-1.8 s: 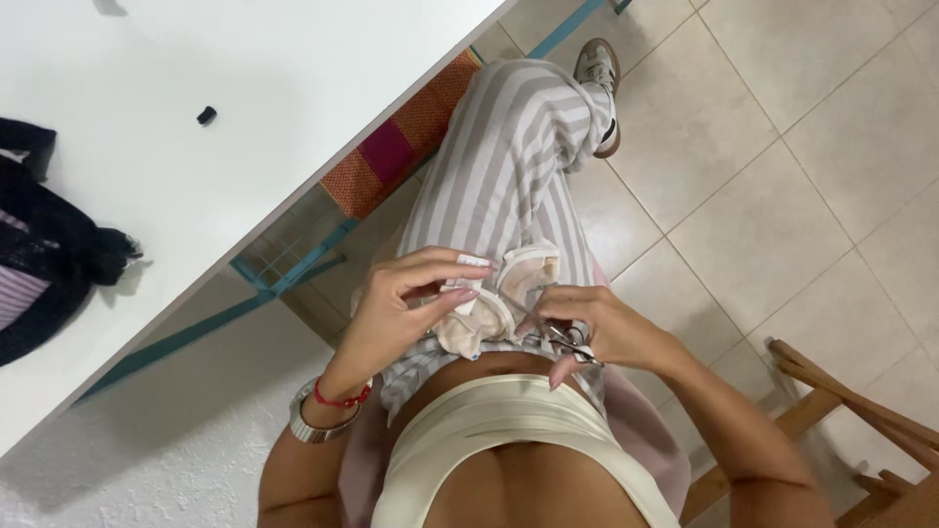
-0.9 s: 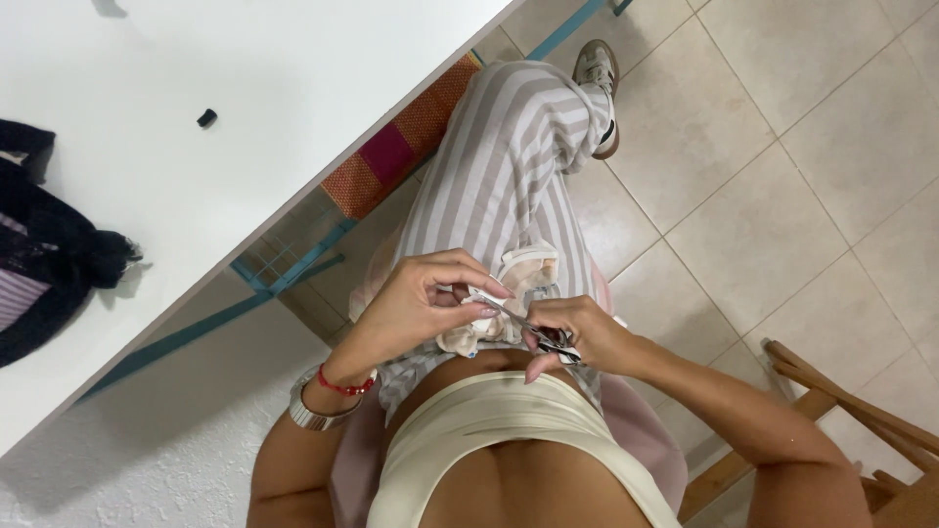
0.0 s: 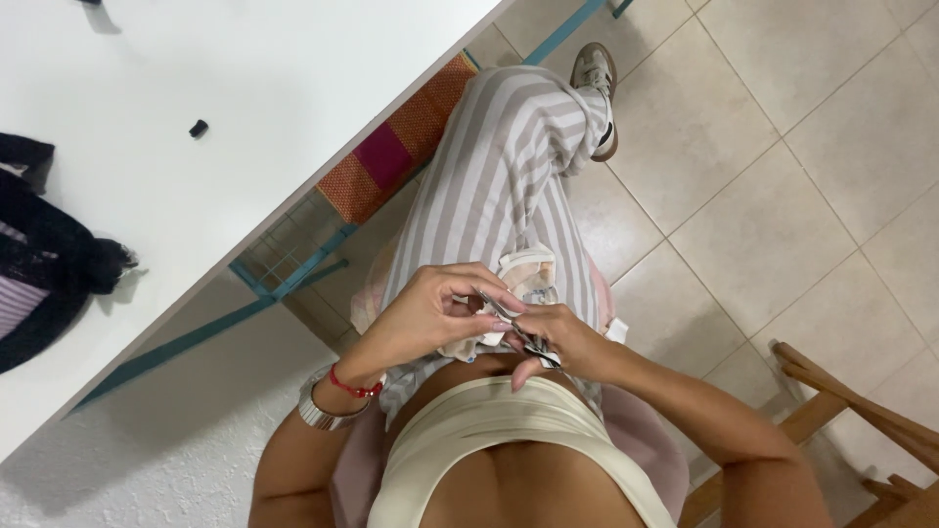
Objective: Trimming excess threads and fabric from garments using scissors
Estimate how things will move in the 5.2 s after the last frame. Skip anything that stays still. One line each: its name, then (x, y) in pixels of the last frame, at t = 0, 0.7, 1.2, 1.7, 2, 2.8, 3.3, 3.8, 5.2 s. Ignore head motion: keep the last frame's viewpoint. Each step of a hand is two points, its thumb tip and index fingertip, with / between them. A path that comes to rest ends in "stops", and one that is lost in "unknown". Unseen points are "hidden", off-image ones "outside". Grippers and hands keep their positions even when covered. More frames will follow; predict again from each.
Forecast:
metal scissors: (519, 330) (544, 275) (529, 252) (521, 242) (530, 240) (602, 262) (568, 313) (588, 283) (599, 315)
white bra with blue floral pattern: (502, 301) (475, 322) (475, 326) (474, 321) (478, 314) (442, 235) (507, 300) (487, 337) (507, 304)
narrow white hook tab: hidden (493, 243) (469, 218) outside outside stops
left hand: (511, 330)/(523, 306) (509, 289)/(507, 250) (482, 276)/(486, 229) outside outside (385, 220)/(402, 198) (443, 322)/(494, 314) (553, 306)/(550, 291) (559, 296)/(577, 276)
right hand: (515, 388)/(526, 354) (482, 325)/(511, 282) (469, 283)/(499, 249) (466, 274)/(489, 251) (476, 269)/(501, 245) (540, 311)/(555, 287) (542, 318)/(566, 305) (540, 308)/(559, 281) (580, 371)/(580, 327)

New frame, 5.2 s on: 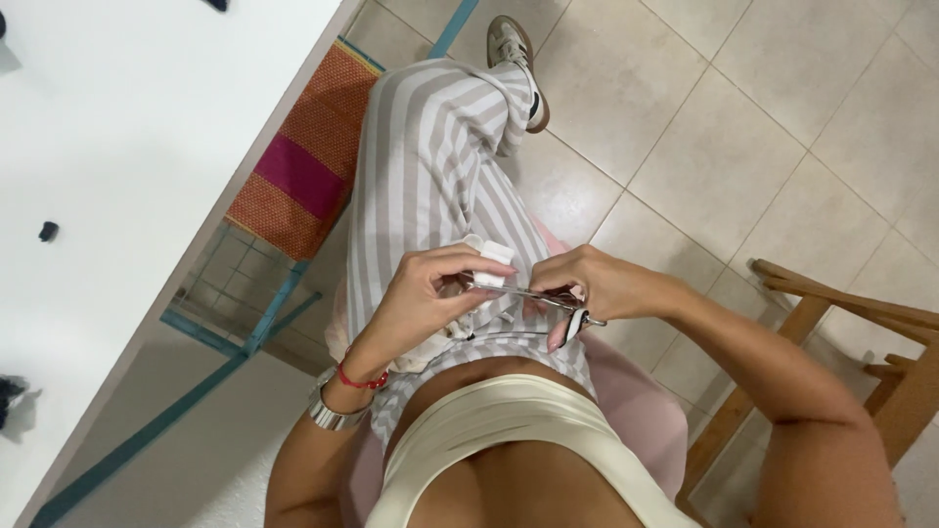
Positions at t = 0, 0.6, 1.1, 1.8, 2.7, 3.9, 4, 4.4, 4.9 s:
metal scissors: (549, 299) (526, 312) (518, 319) (529, 311) (542, 245) (521, 296) (523, 304) (504, 332) (510, 305)
white bra with blue floral pattern: (452, 315) (445, 322) (450, 328) (458, 332) (448, 304) (366, 289) (345, 289) (352, 298) (357, 299)
left hand: (501, 294)/(513, 270) (495, 306)/(496, 310) (493, 307)/(483, 320) (476, 282)/(503, 269) unknown
right hand: (542, 359)/(535, 315) (565, 370)/(534, 356) (545, 380)/(522, 364) (541, 374)/(540, 347) (511, 268)/(525, 244) (494, 320)/(517, 308) (500, 331)/(522, 305) (474, 342)/(485, 326) (475, 325)/(492, 305)

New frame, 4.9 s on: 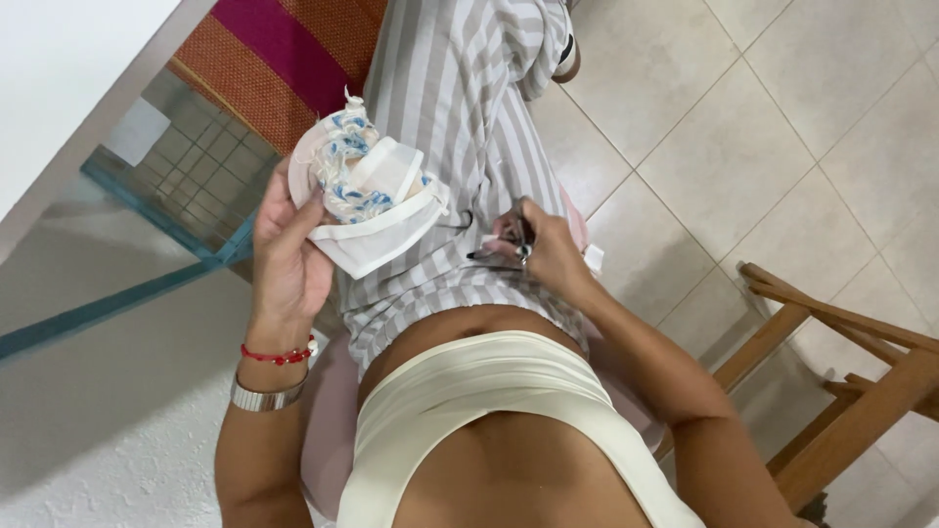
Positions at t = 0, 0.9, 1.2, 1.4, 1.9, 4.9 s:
metal scissors: (521, 238) (526, 215) (401, 178) (309, 167) outside hidden
white bra with blue floral pattern: (364, 191) (407, 211) (361, 229) (220, 247) outside hidden
left hand: (320, 193)/(307, 147) (378, 210)/(368, 153) (388, 231)/(340, 164) (290, 224)/(227, 159) outside unknown
right hand: (481, 255)/(501, 236) (477, 250)/(514, 230) (377, 227)/(399, 201) (263, 235)/(317, 192) outside unknown

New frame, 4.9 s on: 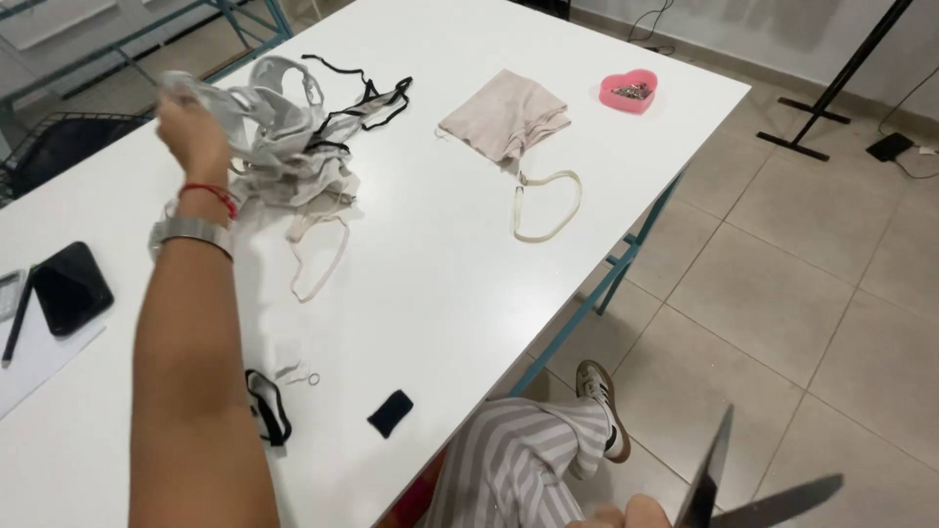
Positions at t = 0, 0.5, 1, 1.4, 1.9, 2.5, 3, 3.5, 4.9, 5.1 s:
metal scissors: hidden outside hidden outside outside (592, 521) outside outside outside outside
pale blue bra: (242, 110) (298, 134) (496, 219) outside outside outside outside outside outside outside

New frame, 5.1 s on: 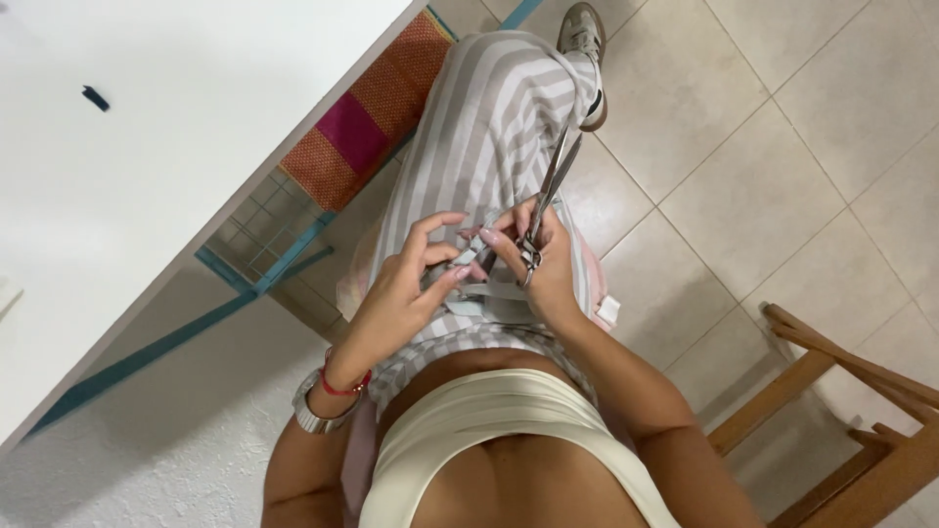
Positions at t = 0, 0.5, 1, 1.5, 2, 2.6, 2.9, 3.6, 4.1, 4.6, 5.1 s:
metal scissors: (540, 210) (535, 214) (541, 314) (511, 309) (503, 316) (491, 311) (485, 308) (520, 284) (481, 279) (475, 239) (496, 239)
pale blue bra: (491, 286) (495, 288) (514, 270) (516, 263) (524, 266) (525, 264) (525, 266) (521, 259) (532, 257) (509, 280) (498, 293)
left hand: (463, 277)/(465, 216) (481, 268)/(487, 258) (464, 292)/(480, 251) (475, 299)/(488, 276) (477, 295)/(479, 290) (474, 301)/(465, 308) (468, 296)/(463, 309) (464, 294)/(462, 296) (466, 288)/(467, 285) (452, 276)/(454, 255) (428, 272)/(432, 245)
right hand: (486, 230)/(520, 230) (476, 234)/(511, 231) (530, 370)/(535, 326) (518, 374)/(508, 337) (508, 375)/(506, 350) (486, 352)/(494, 348) (481, 341)/(488, 341) (479, 309)/(484, 294) (460, 277)/(470, 266) (460, 255)/(465, 249) (470, 246)/(472, 245)

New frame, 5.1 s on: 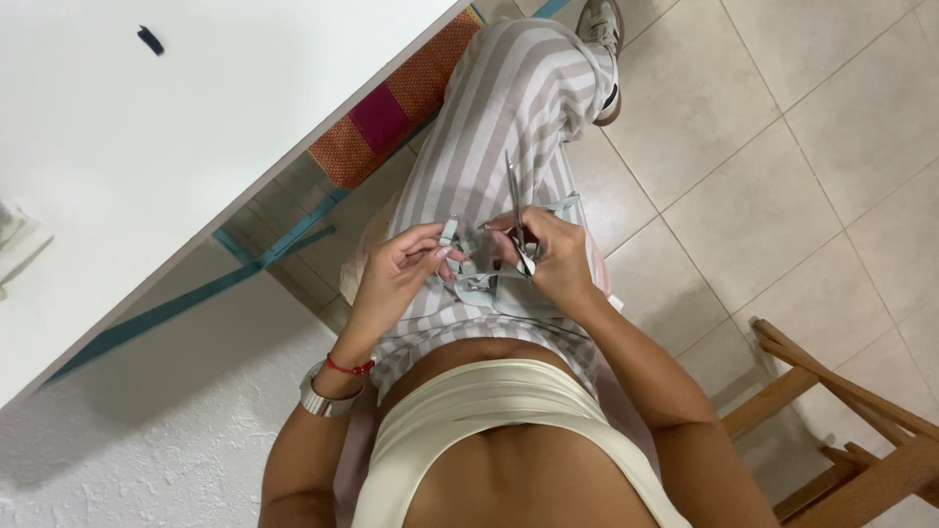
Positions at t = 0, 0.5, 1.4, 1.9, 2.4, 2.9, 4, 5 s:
metal scissors: (518, 227) (666, 26) outside (75, 5) outside (501, 197) (530, 254) (510, 293)
pale blue bra: (514, 282) (519, 269) (506, 268) (511, 278) (515, 284) (503, 278) (525, 270) (557, 255)
small pale blue strap scrap: (487, 226) hidden hidden hidden outside outside hidden hidden
left hand: (445, 255)/(450, 229) (437, 248)/(450, 232) (424, 233)/(439, 230) (439, 244)/(449, 237) (419, 229)/(427, 223) (399, 216)/(405, 208) (511, 272)/(498, 275) (494, 255)/(488, 258)
right hand: (491, 232)/(493, 231) (567, 12)/(578, 14) outside outside/(164, 11) outside (472, 245)/(488, 209) (506, 266)/(526, 239) (488, 347)/(491, 318)

